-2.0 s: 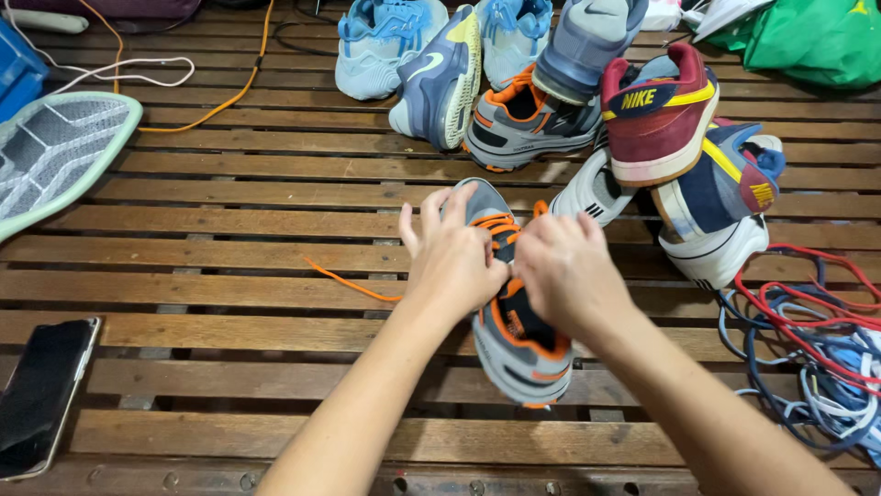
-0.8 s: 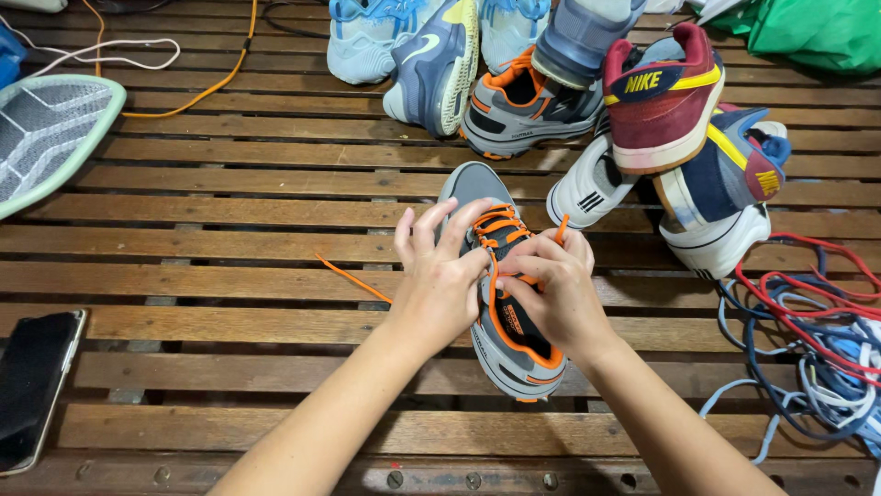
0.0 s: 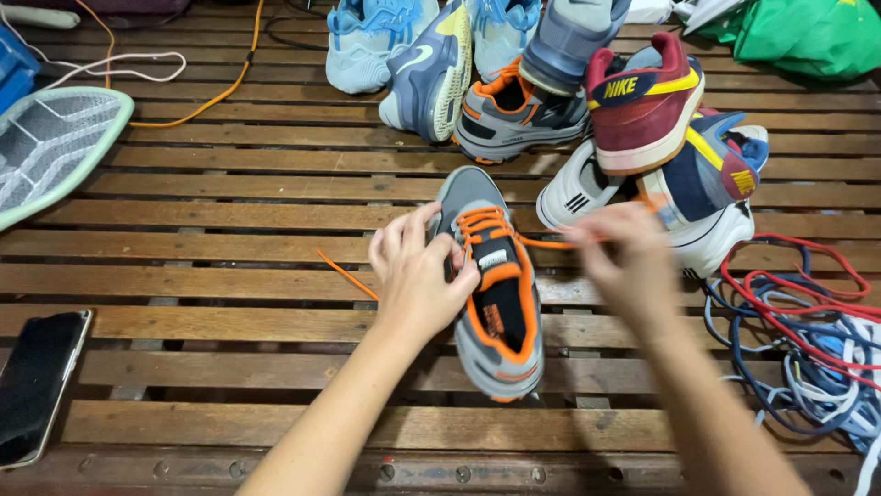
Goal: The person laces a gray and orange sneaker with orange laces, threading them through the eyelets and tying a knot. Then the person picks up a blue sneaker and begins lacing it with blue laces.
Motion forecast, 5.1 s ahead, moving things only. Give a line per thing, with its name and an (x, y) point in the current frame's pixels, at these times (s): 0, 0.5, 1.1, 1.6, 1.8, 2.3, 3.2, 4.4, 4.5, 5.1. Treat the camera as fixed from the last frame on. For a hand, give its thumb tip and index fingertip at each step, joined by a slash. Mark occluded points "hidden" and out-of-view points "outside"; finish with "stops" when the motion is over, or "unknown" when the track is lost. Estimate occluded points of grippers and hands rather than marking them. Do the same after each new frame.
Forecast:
orange shoelace: (487, 227) (523, 249) (514, 233) (505, 224) (524, 246) (529, 247) (491, 220) (491, 227) stops
left hand: (471, 268)/(455, 270) (512, 250)/(510, 241) (492, 215)/(493, 198) (494, 215)/(507, 183) (503, 233)/(510, 232) (504, 237)/(513, 240) (471, 243)/(469, 236) (464, 251)/(467, 239) (475, 255)/(480, 243) (474, 248)/(479, 240)
right hand: (573, 241)/(574, 240) (517, 261)/(542, 266) (524, 265)/(541, 272) (522, 265)/(540, 268) (521, 265)/(540, 270) (521, 266)/(541, 271) (512, 240)/(510, 230) (503, 257)/(512, 241) stops

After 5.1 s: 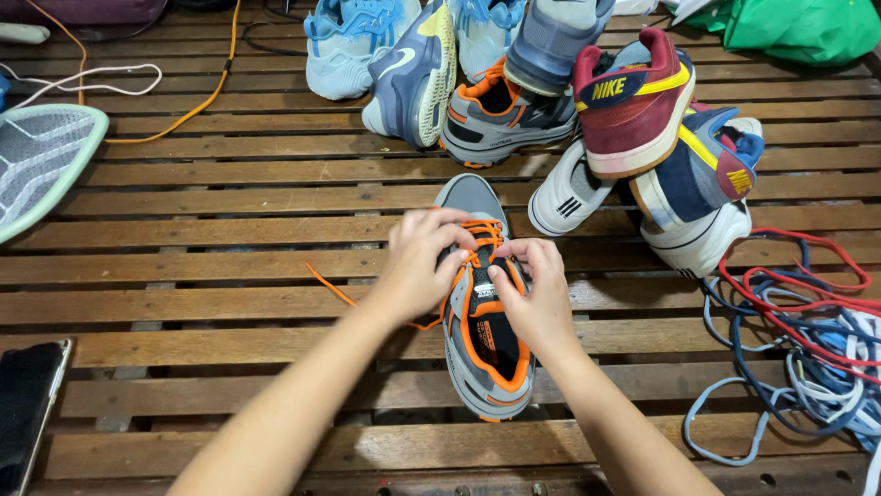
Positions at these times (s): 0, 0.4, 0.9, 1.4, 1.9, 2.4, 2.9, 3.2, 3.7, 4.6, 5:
orange shoelace: (482, 237) (470, 240) (474, 235) (464, 239) (473, 241) (480, 241) (453, 247) (461, 241) (470, 235) (479, 242) (454, 260)
left hand: (459, 259)/(463, 251) (452, 247)/(458, 247) (440, 239)/(442, 215) (414, 217)/(416, 210) (451, 247)/(451, 246) (459, 252)/(468, 232) (299, 169)/(289, 164) (468, 289)/(440, 285) (460, 285)/(450, 282) stops
right hand: (493, 270)/(502, 254) (494, 272)/(504, 255) (495, 271)/(503, 253) (493, 270)/(502, 253) (494, 271)/(502, 255) (495, 272)/(504, 255) (492, 271)/(495, 250) (472, 259)/(462, 255) (484, 233)/(474, 226) (494, 231)/(494, 211) (474, 249)/(478, 243)

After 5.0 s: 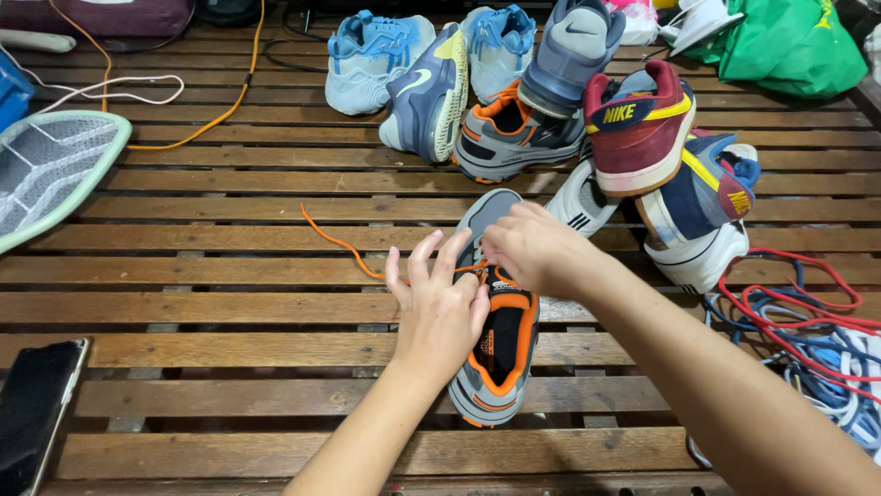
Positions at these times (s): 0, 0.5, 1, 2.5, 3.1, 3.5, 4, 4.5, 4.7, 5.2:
orange shoelace: (476, 266) (510, 247) (500, 248) (511, 243) (517, 245) (523, 245) (533, 256) (537, 262) (543, 270) (504, 239)
left hand: (485, 292)/(473, 291) (487, 294)/(475, 295) (465, 262)/(461, 263) (503, 261)/(491, 254) (515, 297)/(495, 267) (520, 296)/(497, 268) (516, 293)/(492, 269) (519, 257)/(524, 251) (515, 249)/(526, 245) (469, 210)/(468, 199)
right hand: (496, 256)/(500, 251) (598, 151)/(607, 148) (513, 238)/(502, 232) (521, 267)/(520, 252) (564, 240)/(558, 250) (570, 247)/(556, 245) (782, 202)/(767, 226) (607, 270)/(632, 254) (576, 271)/(591, 301) (535, 289)/(558, 306)

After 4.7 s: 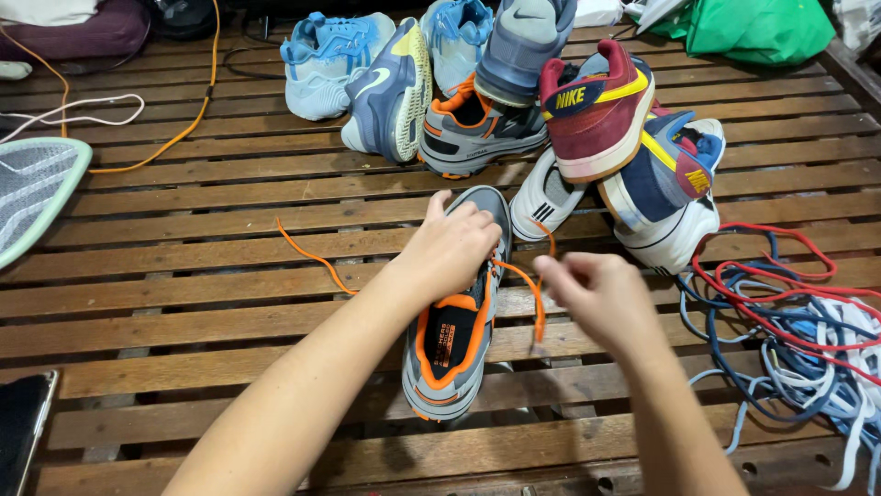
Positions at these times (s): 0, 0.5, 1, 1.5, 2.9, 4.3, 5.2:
orange shoelace: (504, 266) (463, 237) (491, 253) (464, 235) (482, 254) (451, 257) (471, 249)
left hand: (475, 247)/(486, 242) (428, 210)/(426, 199) (473, 246)/(486, 248) (442, 216)/(458, 195) (476, 253)/(477, 251) (467, 275)/(440, 255) (466, 291)/(445, 262)
right hand: (534, 265)/(553, 294) (496, 287)/(520, 302) (491, 286)/(512, 299) (490, 290)/(506, 297) (496, 265)/(491, 260) (465, 263)/(463, 254) (512, 218)/(504, 213)

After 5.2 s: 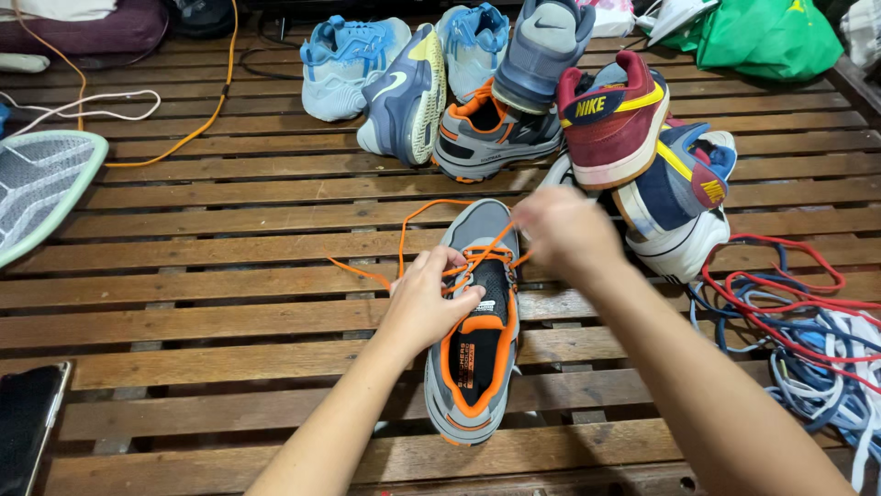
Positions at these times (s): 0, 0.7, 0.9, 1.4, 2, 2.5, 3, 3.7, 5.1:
orange shoelace: (485, 254) (449, 277) (454, 280) (495, 247) (489, 250) (500, 258) (511, 259) (494, 254) (486, 254)
left hand: (480, 295)/(458, 266) (473, 294)/(448, 258) (473, 294)/(452, 262) (473, 292)/(452, 263) (464, 262)/(464, 261) (476, 276)/(468, 271) (491, 253)/(495, 248) (451, 195)/(456, 186) (451, 197)/(452, 186)
right hand: (526, 224)/(518, 220) (475, 276)/(472, 269) (473, 273)/(473, 268) (616, 152)/(614, 143) (481, 266)/(476, 256) (527, 212)/(529, 208) (502, 282)/(518, 253) (511, 283)/(524, 252) (505, 281)/(514, 269)

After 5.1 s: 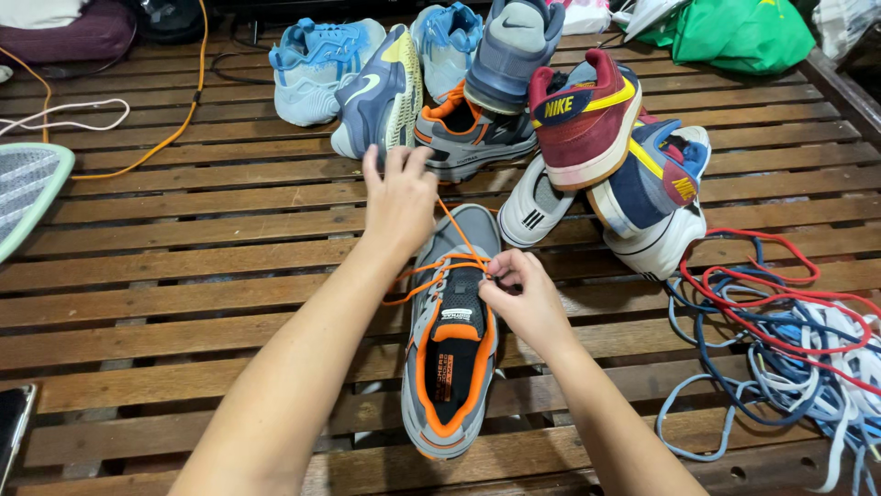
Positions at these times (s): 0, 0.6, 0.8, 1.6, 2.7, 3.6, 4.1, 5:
orange shoelace: (465, 258) (435, 264) (445, 263) (430, 278) (457, 253) (461, 253) (446, 273) (483, 267)
left hand: (427, 201)/(428, 190) (410, 216)/(399, 210) (443, 276)/(420, 267) (450, 301)/(421, 264) (452, 300)/(421, 264) (454, 299)/(424, 266) (457, 299)/(443, 275) (471, 262)/(470, 258)
right hand: (484, 286)/(492, 273) (472, 276)/(468, 260) (450, 272)/(446, 261) (450, 271)/(442, 267) (510, 165)/(511, 159) (529, 152)/(534, 137) (458, 271)/(454, 264) (471, 282)/(487, 236)

